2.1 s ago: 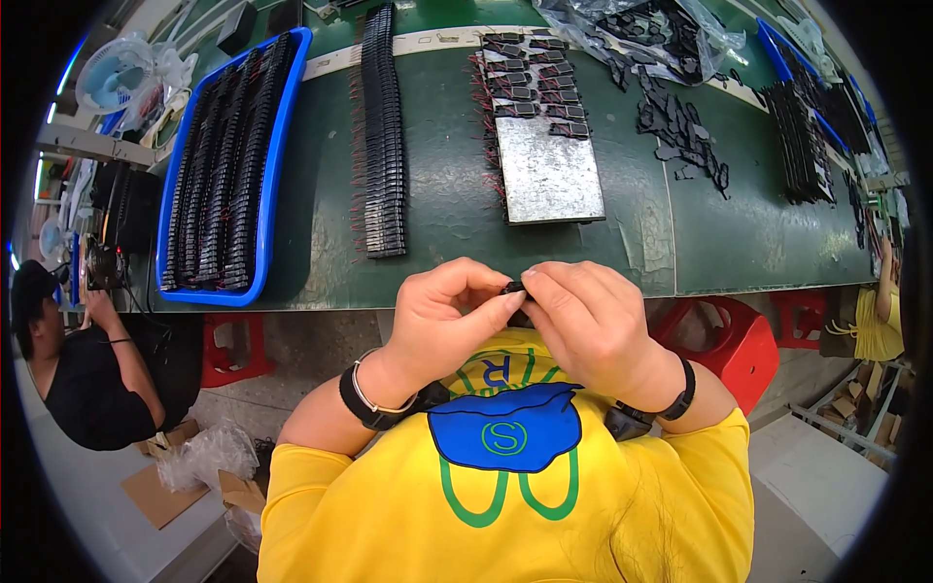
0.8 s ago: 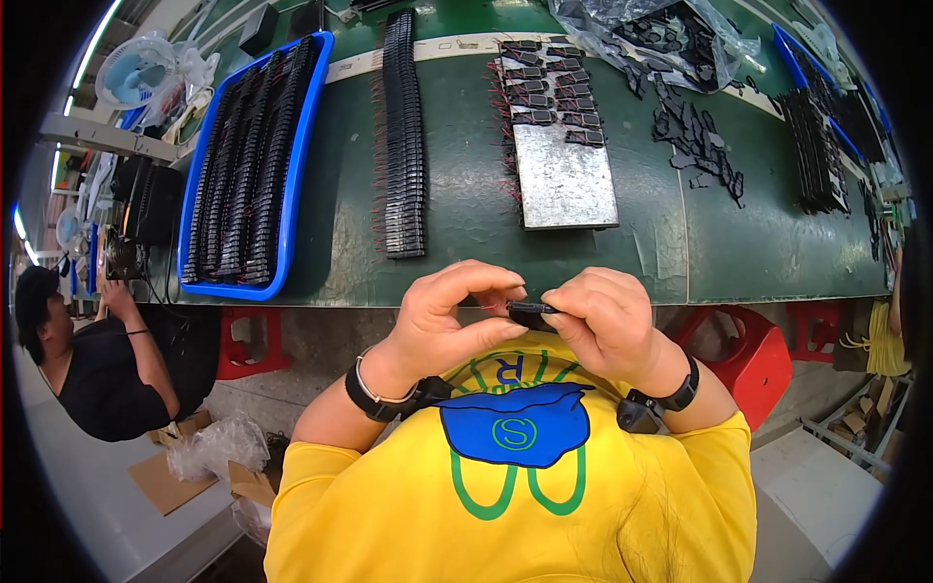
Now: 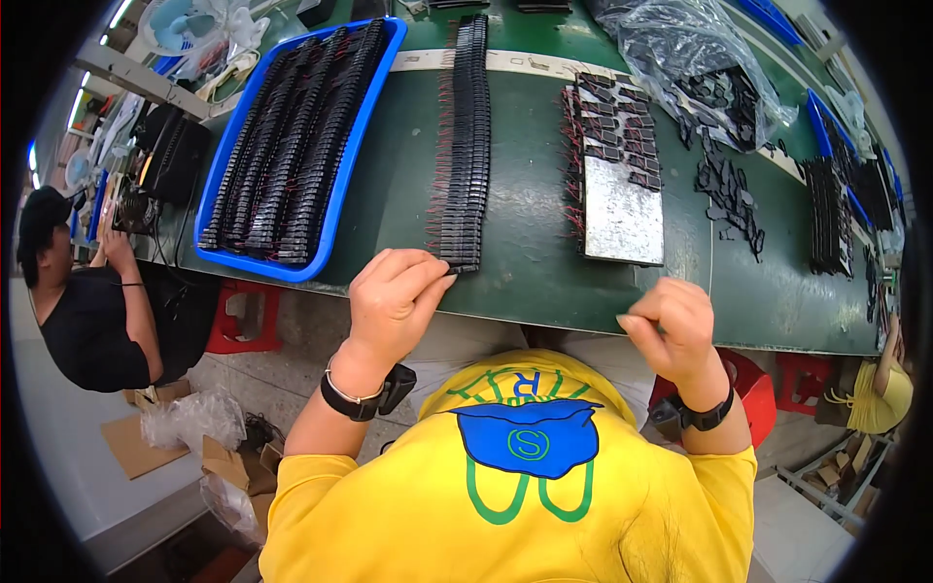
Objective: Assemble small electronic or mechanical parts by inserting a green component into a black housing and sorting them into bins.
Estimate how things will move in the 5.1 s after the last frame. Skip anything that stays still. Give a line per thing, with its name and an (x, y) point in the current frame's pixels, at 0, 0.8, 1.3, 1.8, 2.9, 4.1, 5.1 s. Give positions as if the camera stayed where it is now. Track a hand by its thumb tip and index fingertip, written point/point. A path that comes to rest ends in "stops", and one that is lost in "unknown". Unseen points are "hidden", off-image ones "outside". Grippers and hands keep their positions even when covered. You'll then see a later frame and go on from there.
short stack of black wired modules: (461, 239) (467, 244) (455, 239) (457, 242) (405, 231) (414, 209) (441, 95)
left hand: (444, 282)/(442, 271) (456, 273)/(484, 195) (440, 277)/(474, 203) (440, 275)/(484, 208) (399, 266)/(426, 200) (406, 226)/(434, 167) (432, 125)/(463, 62)
right hand: (618, 319)/(636, 316) (649, 292)/(661, 303) (649, 290)/(660, 301) (649, 294)/(660, 304) (620, 330)/(638, 329) (480, 135)/(470, 119) (491, 185)/(490, 168)

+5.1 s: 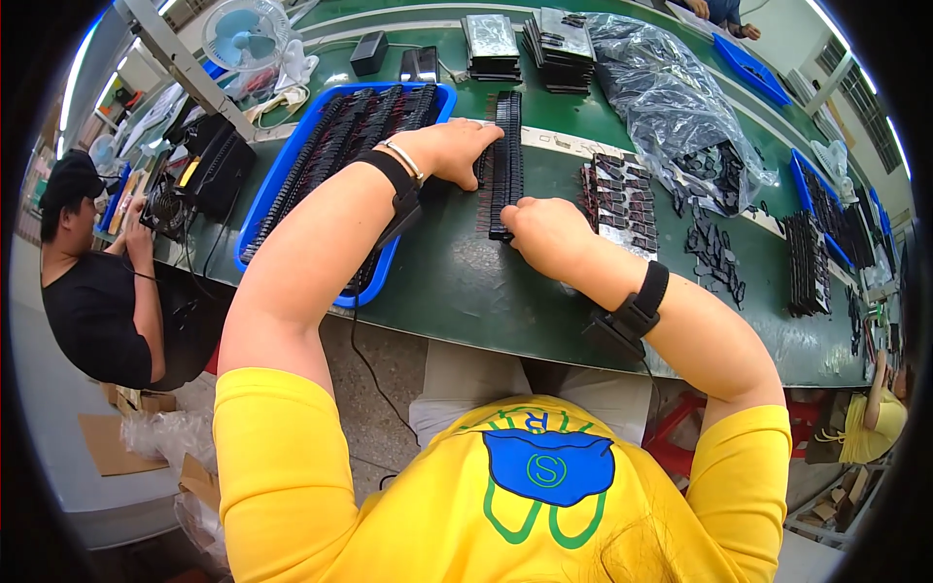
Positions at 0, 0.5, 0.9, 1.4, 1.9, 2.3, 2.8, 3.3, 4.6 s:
black housing with red wires: (643, 242) (643, 242) (643, 242) (643, 244) (619, 324) (609, 343) (611, 345) (607, 342) (570, 368)
left hand: (470, 186)/(502, 133) (470, 185)/(498, 134) (481, 272)/(490, 222) (551, 362)/(567, 328) (586, 323)/(592, 314) (590, 336)/(592, 332) (591, 354)/(600, 343) (582, 351)/(589, 336) (548, 347)/(551, 350)
right hand: (520, 244)/(520, 229) (524, 241)/(525, 225) (672, 249)/(677, 242) (650, 257)/(657, 241) (625, 335)/(638, 318) (600, 359)/(612, 335) (599, 361)/(613, 339) (606, 362)/(620, 348) (716, 292)/(719, 280)

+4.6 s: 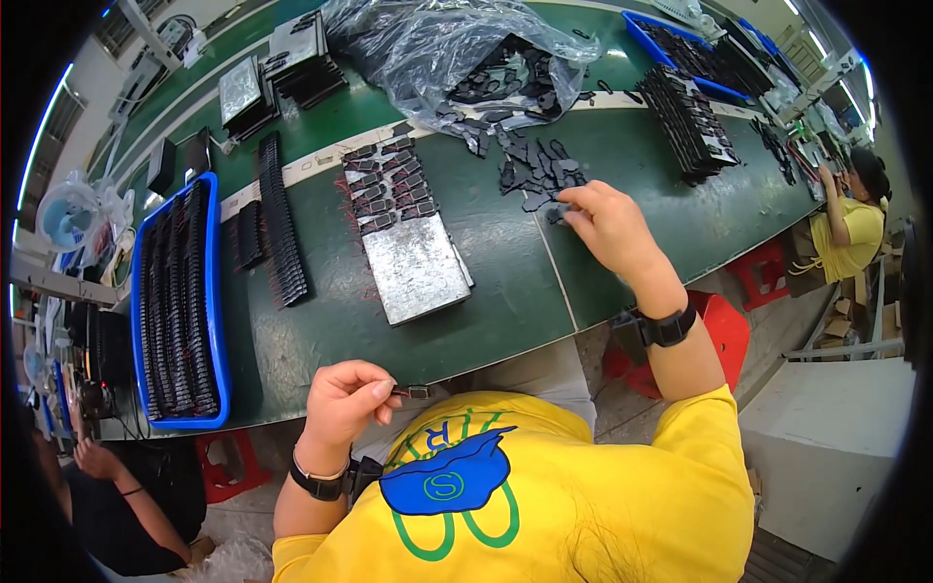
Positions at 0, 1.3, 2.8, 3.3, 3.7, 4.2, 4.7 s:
black housing with red wires: (415, 392) (424, 359) (424, 379) (423, 385) stops
flat black plastic cover: (557, 214) (572, 237) (436, 374) (430, 381) (429, 376) (431, 383) (430, 386)
left hand: (382, 383)/(389, 383) (388, 355)/(397, 356) (407, 370)/(418, 372) (426, 396)/(423, 383) (413, 395)/(408, 384) (418, 394)/(409, 383) (425, 397)/(418, 385)
right hand: (567, 214)/(565, 198) (574, 242)/(570, 219) (453, 380)/(441, 364) (452, 387)/(438, 373) (450, 391)/(437, 357) (441, 393)/(434, 374) (442, 392)/(440, 379)

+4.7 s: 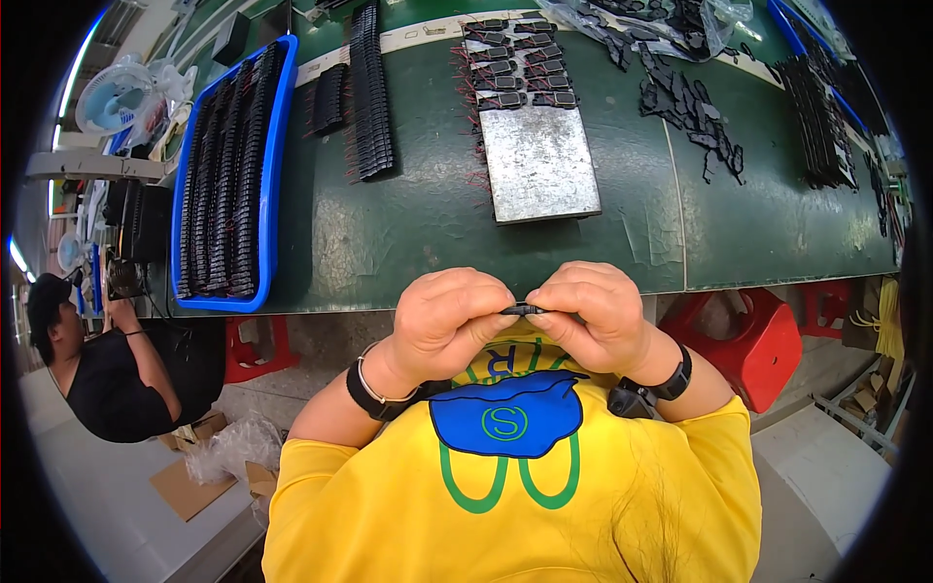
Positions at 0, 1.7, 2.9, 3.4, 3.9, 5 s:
black housing with red wires: (522, 309) (386, 188) (380, 181) stops
flat black plastic cover: (523, 308) (390, 185) hidden hidden hidden hidden
black housing with red wires: (553, 99) (553, 99) (550, 105) (560, 184) (528, 287) (509, 288)
left hand: (513, 319)/(509, 303) (384, 203)/(376, 194) (467, 254)/(465, 228) (472, 270)/(480, 249) (502, 273)/(509, 267) (484, 287)/(494, 270)
right hand: (533, 318)/(538, 302) (543, 301)/(555, 288) (575, 116)/(590, 101) (575, 201)/(577, 180) (524, 304)/(527, 272) (531, 308)/(530, 295)

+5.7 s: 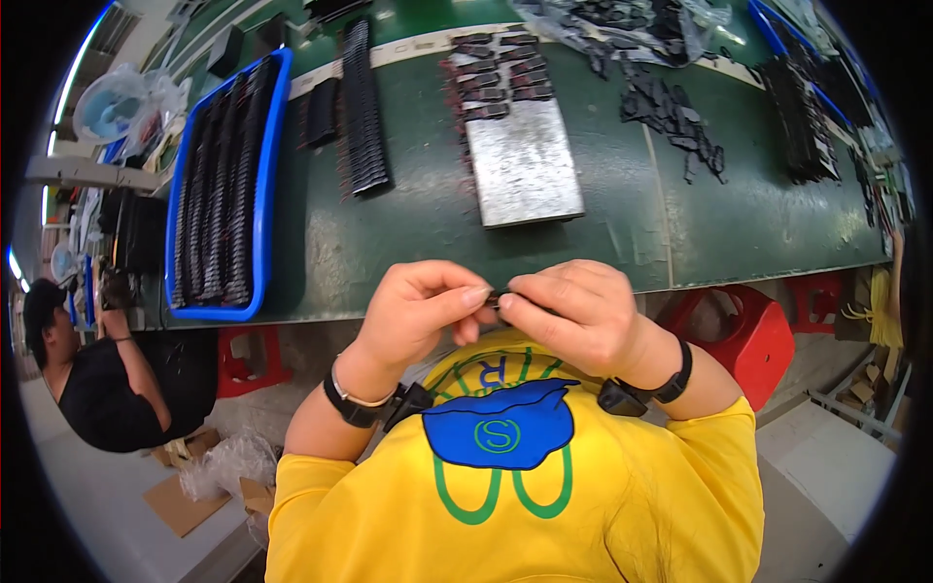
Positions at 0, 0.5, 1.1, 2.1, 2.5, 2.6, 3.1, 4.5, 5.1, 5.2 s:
black housing with red wires: (496, 299) (490, 305) (493, 303) (503, 295) (506, 298) (506, 298) (506, 298) (500, 317) (493, 318) (486, 317)
flat black plastic cover: hidden (695, 167) (685, 169) (510, 296) (516, 298) (515, 298) (509, 298) (500, 315) (490, 318) (482, 318)
left hand: (469, 291)/(483, 291) (457, 296)/(468, 293) (457, 296)/(468, 292) (480, 280)/(497, 281) (480, 283)/(499, 283) (480, 284)/(499, 284) (483, 290)/(498, 288) (485, 331)/(483, 313) (473, 327)/(476, 310) (460, 321)/(465, 308)
right hand: (522, 321)/(512, 305) (645, 228)/(647, 211) (695, 181)/(690, 162) (538, 305)/(528, 283) (538, 308)/(528, 283) (538, 307)/(529, 282) (536, 306)/(526, 285) (517, 325)/(520, 311) (504, 328)/(510, 313) (497, 325)/(499, 309)

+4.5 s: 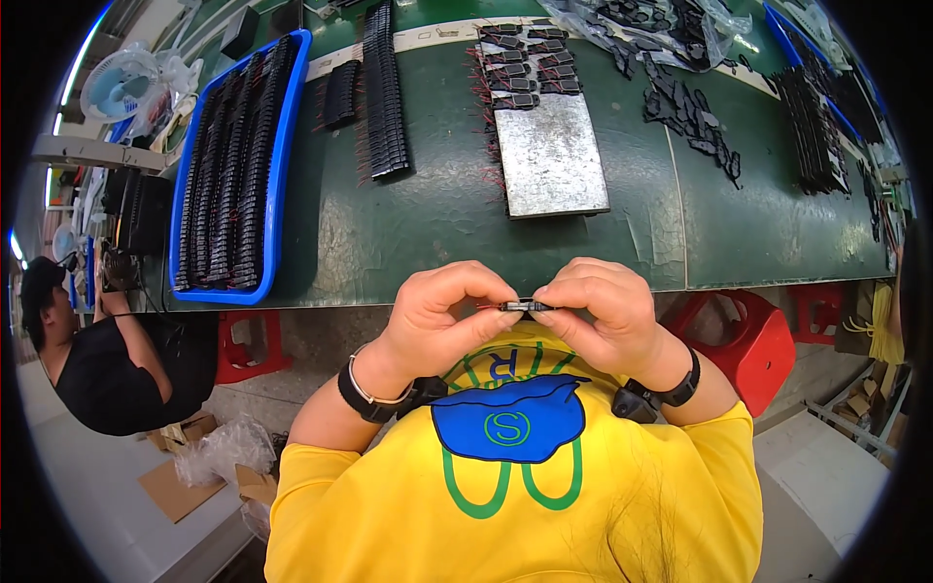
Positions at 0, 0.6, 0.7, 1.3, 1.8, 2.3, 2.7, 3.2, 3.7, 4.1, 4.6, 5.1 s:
black housing with red wires: (523, 306) (517, 306) (509, 305) (404, 193) (339, 127) stops
flat black plastic cover: (526, 303) (516, 306) (507, 305) hidden hidden hidden hidden hidden hidden hidden hidden hidden
black housing with red wires: (561, 86) (561, 86) (561, 86) (561, 86) (558, 89) (584, 110) (547, 255) (556, 273) (555, 272) (560, 282) (552, 288) (546, 296)
left hand: (506, 319)/(506, 301) (494, 315)/(499, 297) (482, 308)/(488, 295) (329, 119)/(333, 122) (328, 142)/(327, 127) (445, 232)/(444, 192) (526, 256)/(536, 234) (527, 269)/(537, 260) (519, 291)/(533, 277) (524, 288)/(535, 279) (520, 286)/(532, 273) (516, 290)/(532, 279)
right hand: (539, 315)/(544, 300) (526, 318)/(533, 302) (518, 314)/(523, 298) (564, 299)/(571, 285) (574, 80)/(588, 75) (594, 116)/(604, 129) (560, 263)/(573, 258) (558, 291)/(561, 264) (565, 281)/(566, 264) (550, 309)/(552, 287) (551, 302)/(551, 273) (553, 311)/(556, 289)

